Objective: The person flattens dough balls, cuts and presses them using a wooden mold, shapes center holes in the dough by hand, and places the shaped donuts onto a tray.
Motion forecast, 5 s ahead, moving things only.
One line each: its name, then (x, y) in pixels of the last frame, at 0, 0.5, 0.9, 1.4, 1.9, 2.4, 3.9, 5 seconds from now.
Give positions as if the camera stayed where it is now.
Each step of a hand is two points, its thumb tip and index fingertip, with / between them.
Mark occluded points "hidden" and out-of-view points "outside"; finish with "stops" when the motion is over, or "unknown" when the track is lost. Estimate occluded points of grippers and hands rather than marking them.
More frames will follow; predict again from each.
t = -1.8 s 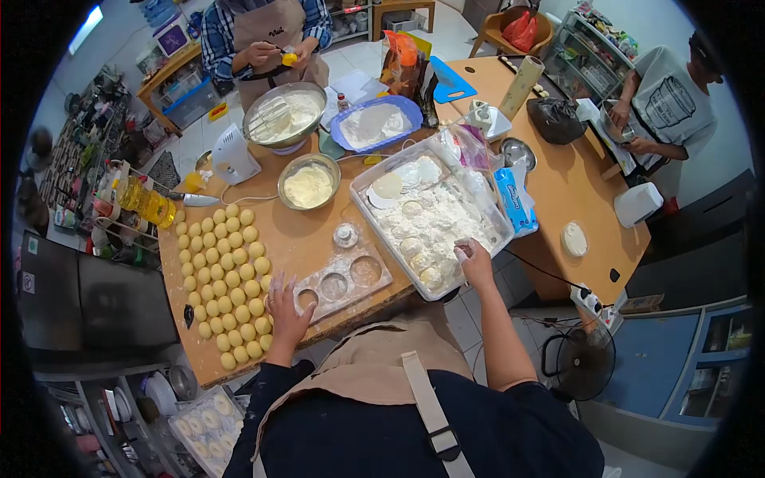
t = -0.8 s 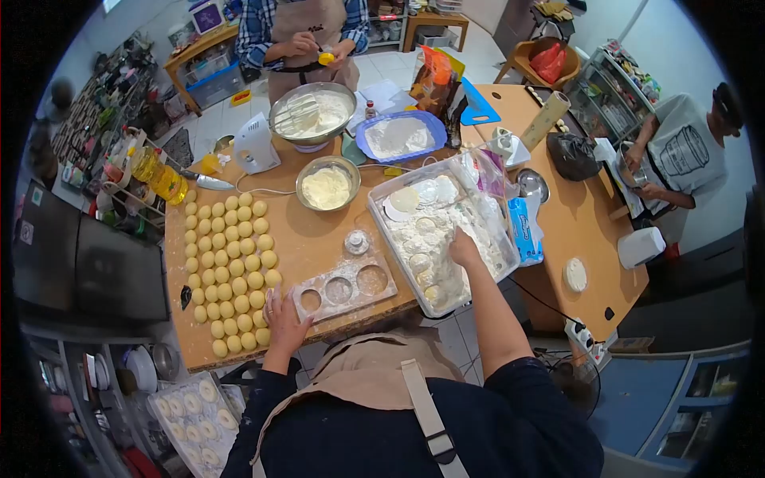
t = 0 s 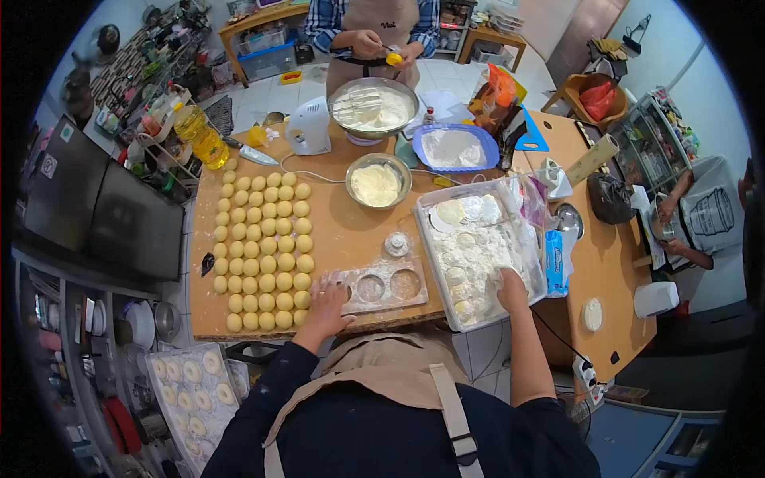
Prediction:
small round clear dough press: (397, 244) (397, 244) (395, 244) (371, 281) (369, 285) (372, 277) (377, 264) (378, 255)
floured dough piece: (502, 276) (401, 276) (373, 285) stops
right hand: (504, 287)/(500, 270) (402, 279)/(396, 266) (396, 252)/(388, 240) (385, 282)/(373, 273) (375, 287)/(368, 286) (379, 281)/(370, 276) (388, 267)/(377, 259) (389, 257)/(378, 249)

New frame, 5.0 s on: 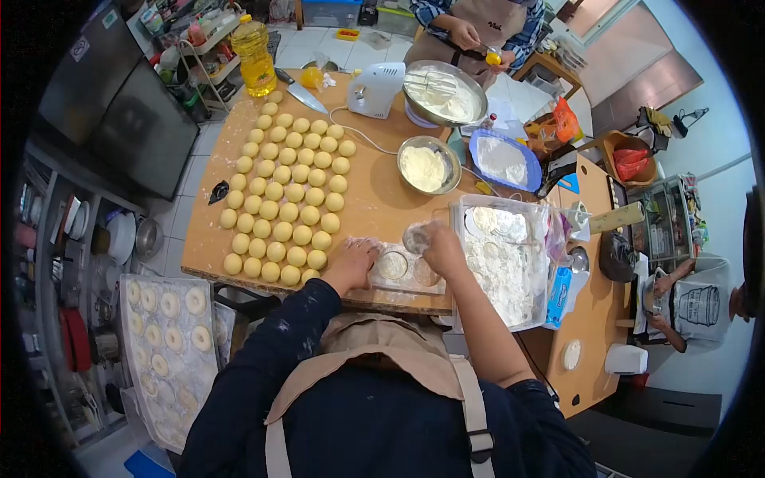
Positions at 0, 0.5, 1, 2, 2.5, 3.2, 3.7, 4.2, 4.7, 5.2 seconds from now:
three-hole mold board: (393, 266) (393, 266) (393, 266) (393, 266) (393, 266) (393, 266) (398, 260) (330, 237) (351, 250) (393, 272)
small round clear dough press: (416, 239) (392, 265) (401, 255) (395, 262) (431, 232) stops
floured dough piece: (393, 265) (393, 265) (393, 265) (393, 265) (393, 265) (393, 265) (393, 265) (390, 266) (443, 264) (446, 262)
left hand: (368, 286)/(379, 249) (367, 286)/(378, 249) (367, 287)/(377, 253) (365, 287)/(377, 251) (367, 287)/(379, 248) (368, 286)/(380, 248) (369, 287)/(379, 244) (320, 282)/(301, 233) (336, 290)/(329, 241) (387, 293)/(394, 253)
right hand: (427, 245)/(418, 233) (401, 270)/(396, 265) (409, 264)/(402, 256) (405, 268)/(395, 262) (424, 248)/(418, 236) (401, 275)/(398, 266) (484, 233)/(484, 224) (404, 263)/(396, 252) (442, 264)/(450, 260) (445, 267)/(454, 255)

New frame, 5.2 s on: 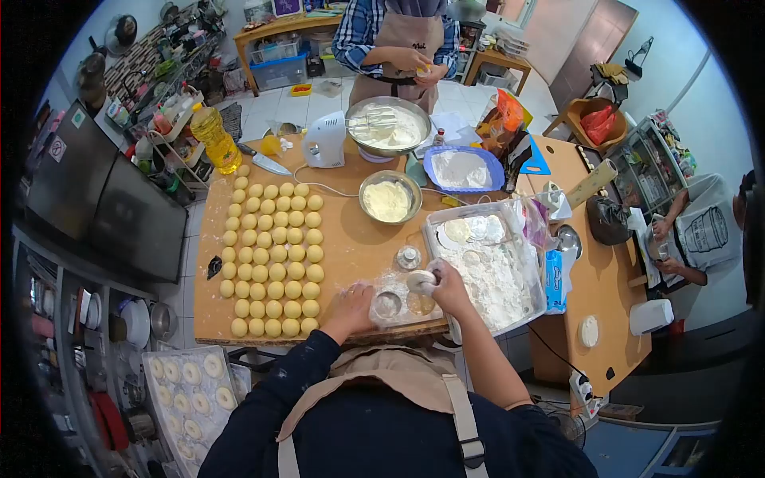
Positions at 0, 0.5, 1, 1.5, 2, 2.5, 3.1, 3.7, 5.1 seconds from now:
floured dough piece: (421, 281) (386, 268) (387, 270) (401, 282) (446, 264) (469, 266) (488, 273) (491, 271) (497, 272)
left hand: (378, 323)/(375, 285) (386, 279)/(377, 259) (360, 268)/(367, 249) (373, 260)/(397, 256) (456, 256)/(446, 251) (472, 235)/(472, 251) (486, 241)/(481, 249) (488, 239)/(490, 252) (493, 236)/(493, 245)
right hand: (418, 285)/(425, 273) (390, 275)/(399, 258) (386, 268)/(404, 235) (402, 287)/(411, 244) (497, 262)/(505, 251) (503, 283)/(498, 281) (488, 276)/(493, 258) (508, 254)/(501, 250) (506, 249)/(499, 247)

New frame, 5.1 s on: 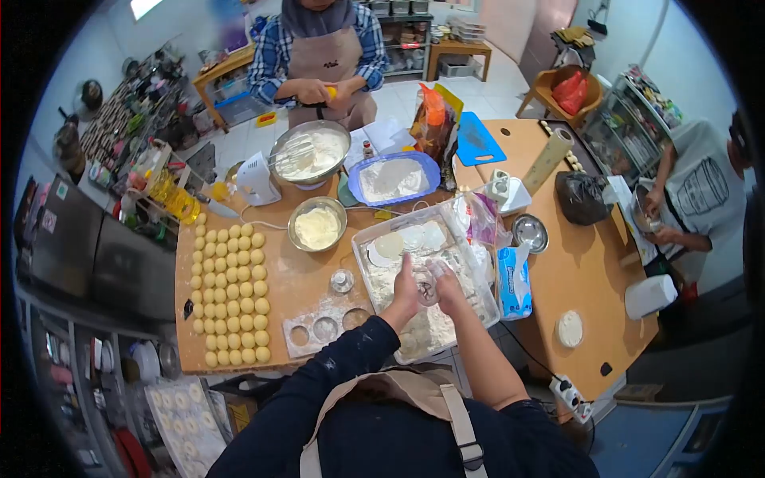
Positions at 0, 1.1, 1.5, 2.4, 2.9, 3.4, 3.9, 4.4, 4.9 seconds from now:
floured dough piece: (426, 287) (163, 373) (170, 462) (180, 458) (197, 455) (187, 460) stops
left hand: (408, 251)/(420, 258) (151, 359)/(169, 347) (173, 467)/(170, 450) (178, 458)/(183, 445) (196, 456)/(204, 448) (189, 456)/(198, 454) (211, 460)/(204, 455) (211, 460)/(203, 455) (212, 456)/(195, 451)
right hand: (430, 261)/(427, 258) (163, 343)/(166, 340) (166, 438)/(171, 434) (188, 444)/(183, 438) (199, 440)/(198, 433) (198, 443)/(194, 437) (200, 446)/(200, 449) (202, 446)/(198, 447) (198, 442)/(188, 438)

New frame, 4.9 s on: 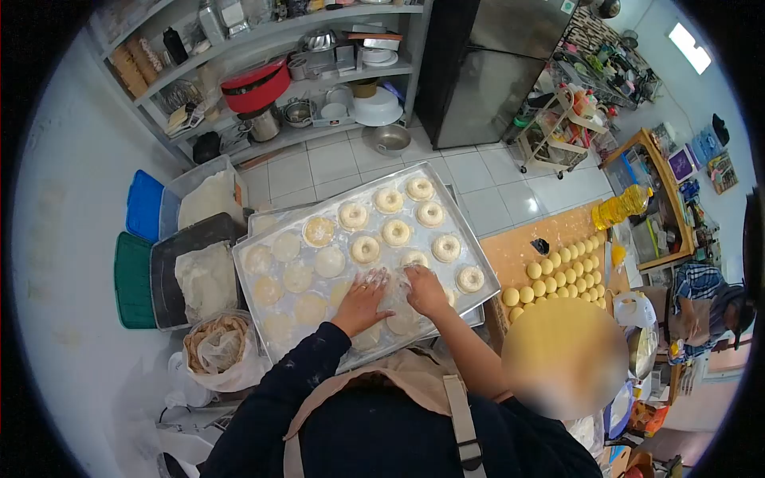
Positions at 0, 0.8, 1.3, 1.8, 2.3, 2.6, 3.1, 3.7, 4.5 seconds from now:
floured dough piece: hidden hidden hidden hidden (565, 458) (565, 463) (559, 469) (557, 472) (550, 408)
left hand: (392, 311)/(387, 278) (372, 314)/(371, 271) (513, 337)/(545, 302) (567, 426)/(596, 410) (565, 416)/(595, 402) (574, 407)/(602, 395) (575, 391)/(603, 380) (570, 387)/(597, 375) (532, 404)/(555, 393)
right hand: (410, 289)/(406, 269) (415, 312)/(407, 272) (566, 395)/(583, 391) (567, 455)/(569, 453) (562, 458)/(568, 455) (558, 466)/(567, 460) (552, 472)/(559, 469) (552, 476)/(558, 471) (549, 411)/(554, 404)

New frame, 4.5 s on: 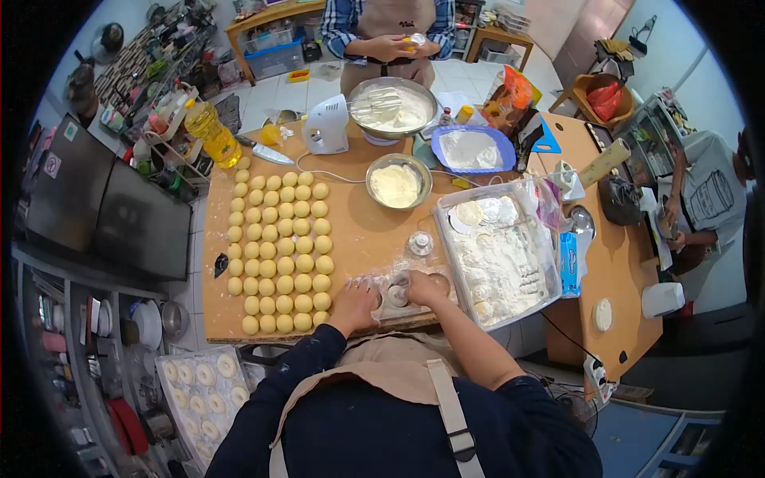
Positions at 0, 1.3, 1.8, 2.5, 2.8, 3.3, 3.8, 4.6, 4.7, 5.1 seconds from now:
small round clear dough press: (420, 244) (396, 291) (405, 278) (397, 292) (396, 291) (398, 282) (396, 291) (413, 272) (407, 286) (397, 290)
right hand: (405, 291)/(400, 278) (403, 295)/(397, 293) (412, 283)/(407, 275) (403, 295)/(398, 292) (402, 294)/(398, 292) (408, 285)/(401, 280) (407, 294)/(400, 289) (424, 278)/(414, 268) (420, 289)/(412, 282) (403, 293)/(398, 291)

